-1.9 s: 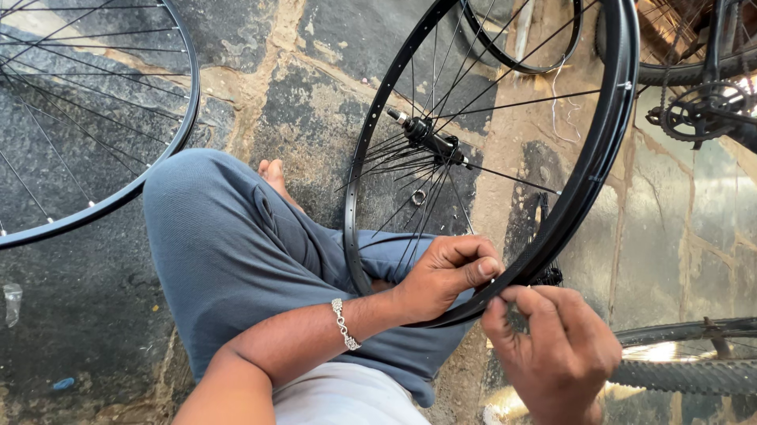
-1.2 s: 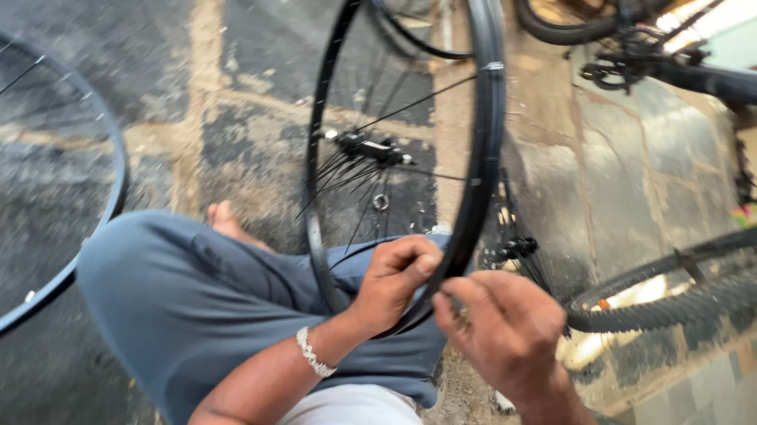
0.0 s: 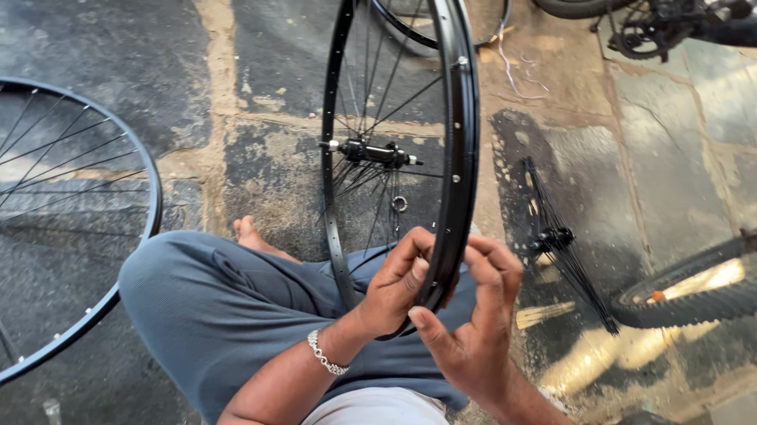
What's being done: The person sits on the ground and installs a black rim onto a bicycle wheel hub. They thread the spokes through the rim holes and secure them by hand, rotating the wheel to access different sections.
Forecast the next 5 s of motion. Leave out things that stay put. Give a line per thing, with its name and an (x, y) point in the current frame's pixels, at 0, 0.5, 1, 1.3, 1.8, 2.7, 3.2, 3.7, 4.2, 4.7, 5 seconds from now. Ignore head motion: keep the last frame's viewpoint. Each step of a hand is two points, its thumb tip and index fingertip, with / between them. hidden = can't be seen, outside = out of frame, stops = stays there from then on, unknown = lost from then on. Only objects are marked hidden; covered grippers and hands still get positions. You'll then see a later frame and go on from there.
black bicycle wheel, partly laced: (374, 153) (369, 150) (377, 149) (375, 136) (396, 152) (386, 148) (382, 149) (412, 149) (473, 155) (465, 153) (465, 152)
left hand: (419, 264)/(443, 267) (445, 248)/(454, 261) (488, 223)/(497, 221) (494, 178)/(505, 179) (512, 198)/(515, 189) (506, 169)/(523, 171) (495, 185)/(505, 184) (385, 193)/(357, 165) (486, 275)/(453, 207) (481, 277)/(443, 215) (480, 276)/(447, 213)
right hand: (414, 310)/(464, 248) (424, 282)/(473, 225) (472, 232)/(492, 195) (479, 185)/(486, 147) (512, 199)/(519, 159) (497, 199)/(514, 149) (486, 225)/(506, 178) (450, 282)/(465, 253) (456, 227)/(486, 191) (417, 212)/(431, 178) (483, 192)/(451, 192)

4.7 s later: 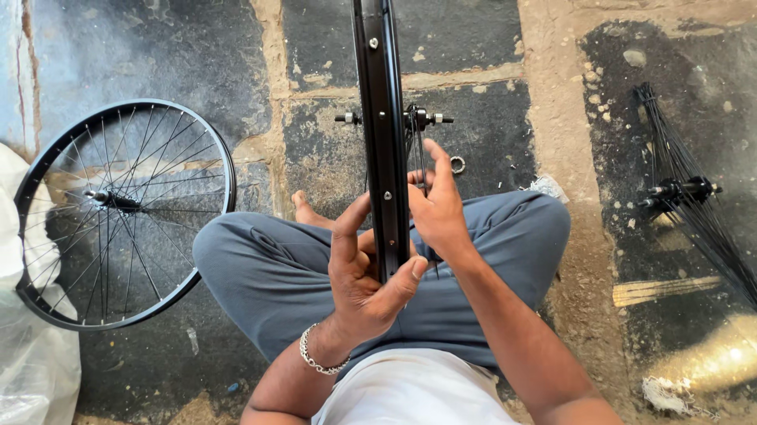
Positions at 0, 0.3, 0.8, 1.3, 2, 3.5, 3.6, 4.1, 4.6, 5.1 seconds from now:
black bicycle wheel, partly laced: (392, 119) (386, 119) (389, 118) (403, 97) (376, 99) (374, 105) (374, 105) (365, 106) (338, 113) (391, 112)
left hand: (419, 261)/(371, 193) (415, 260)/(370, 192) (418, 258)/(371, 193) (436, 188)/(395, 121) (409, 175)/(408, 191) (370, 134)/(372, 124) (371, 133)/(373, 123) (372, 141)/(369, 137) (381, 203)/(391, 181) (383, 223)/(395, 194)
right hand: (404, 184)/(426, 143) (441, 160)/(408, 163) outside (474, 204)/(440, 169) (422, 216)/(436, 184) (410, 248)/(403, 245) (411, 248)/(404, 245) (407, 237)/(401, 236) (395, 235)/(400, 234) (385, 264)/(399, 221)

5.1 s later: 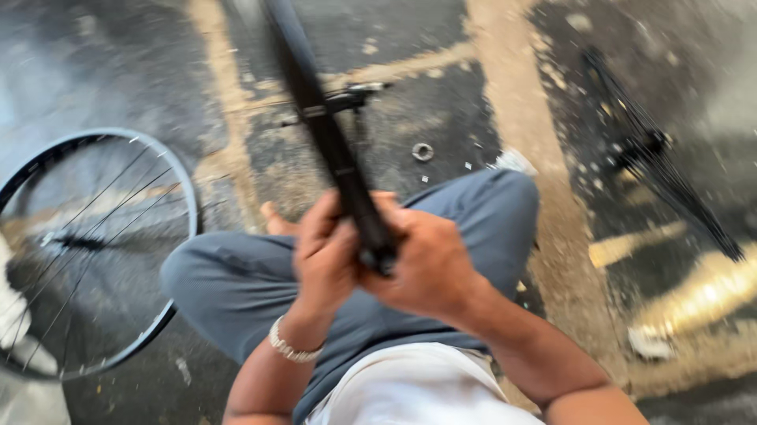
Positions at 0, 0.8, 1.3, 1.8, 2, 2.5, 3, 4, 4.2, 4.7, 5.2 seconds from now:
black bicycle wheel, partly laced: (338, 103) (351, 89) (370, 77) (385, 56) (375, 61) (312, 142) (263, 162) (213, 176) (214, 174) (197, 183) (199, 182)
small silver spoke nipple: hidden hidden hidden hidden hidden hidden (400, 214) (313, 270) (300, 271) hidden hidden
left hand: (350, 218)/(359, 187) (292, 240)/(288, 244) (338, 231)/(319, 230) (358, 197)/(376, 186) (366, 174)/(392, 158) (378, 190)/(399, 190) (334, 199)/(351, 202) (286, 240)/(311, 241) (286, 240)/(314, 242) (284, 236)/(312, 238) (278, 230)/(300, 229)
right hand: (356, 259)/(363, 213) (511, 141)/(515, 138) (501, 130)/(505, 127) (499, 123)/(496, 114) (541, 102)/(537, 96) (460, 175)/(442, 176) (416, 205)/(399, 223) (312, 281)/(323, 266) (299, 280)/(307, 266) (293, 274)/(292, 264) (292, 249)/(298, 200)

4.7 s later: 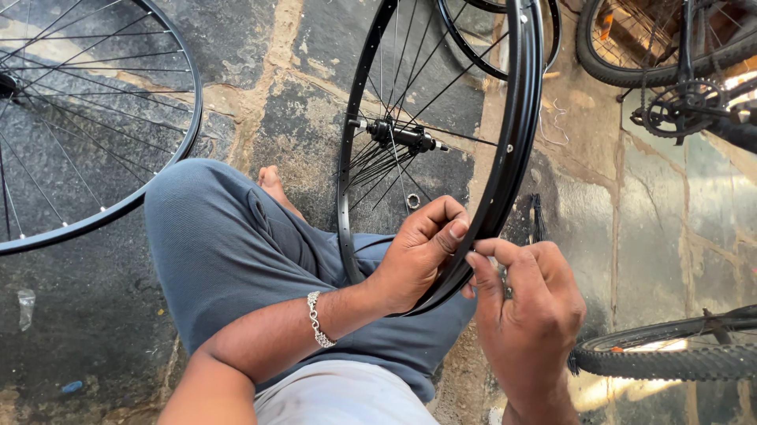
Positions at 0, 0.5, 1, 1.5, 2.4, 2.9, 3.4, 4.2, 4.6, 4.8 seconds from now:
black bicycle wheel, partly laced: (401, 136) (376, 132) (372, 122) (384, 115) (394, 118) (383, 113) (362, 100) (392, 106) stops
left hand: (456, 220)/(464, 232) (455, 212)/(466, 221) (470, 209)/(478, 215) (473, 192)/(476, 205) (475, 194)/(474, 209) (456, 209)/(457, 207) (440, 216)/(438, 206) (342, 24)/(345, 15) (357, 19)/(354, 12) (358, 18)/(356, 11)
right hand: (472, 254)/(487, 247) (475, 235)/(482, 199) (488, 212)/(448, 192) (485, 188)/(453, 166) (483, 173)/(457, 177) (480, 239)/(455, 216) (457, 231)/(443, 208) (492, 210)/(475, 219) (486, 209)/(482, 221) (490, 212)/(483, 226)

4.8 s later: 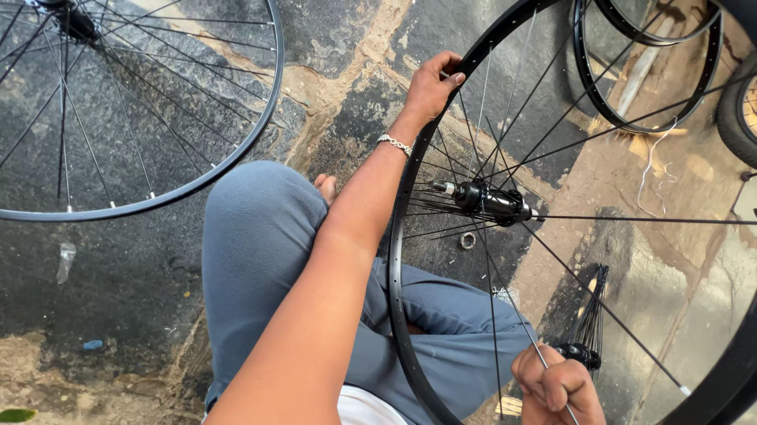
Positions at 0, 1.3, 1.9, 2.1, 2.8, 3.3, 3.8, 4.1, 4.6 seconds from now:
black bicycle wheel, partly laced: (492, 203) (517, 241) (525, 277) (516, 269) (528, 282) (545, 295) (548, 297) stops
right hand: (570, 402)/(552, 400) outside outside outside outside outside outside outside outside

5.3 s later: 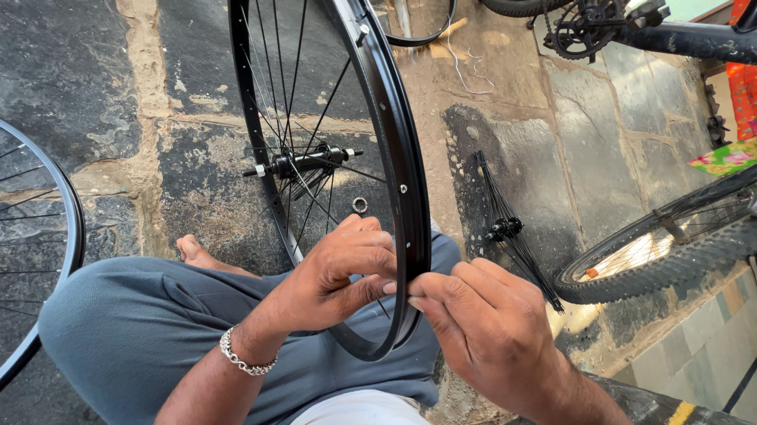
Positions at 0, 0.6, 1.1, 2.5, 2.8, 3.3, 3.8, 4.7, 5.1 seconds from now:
left hand: (402, 291)/(405, 287) (402, 288)/(403, 285) (399, 289)/(400, 285) (390, 295)/(392, 282) (386, 292)/(396, 282) (384, 294)/(387, 283) (386, 296)/(392, 281) (384, 299)/(385, 286) (385, 300)/(384, 287)
right hand: (417, 299)/(421, 285) (418, 300)/(421, 285) (416, 306)/(421, 288) (404, 304)/(412, 285) (410, 301)/(410, 283) (405, 304)/(407, 282) (402, 308)/(404, 282) (401, 310)/(409, 289) (405, 309)/(411, 288)

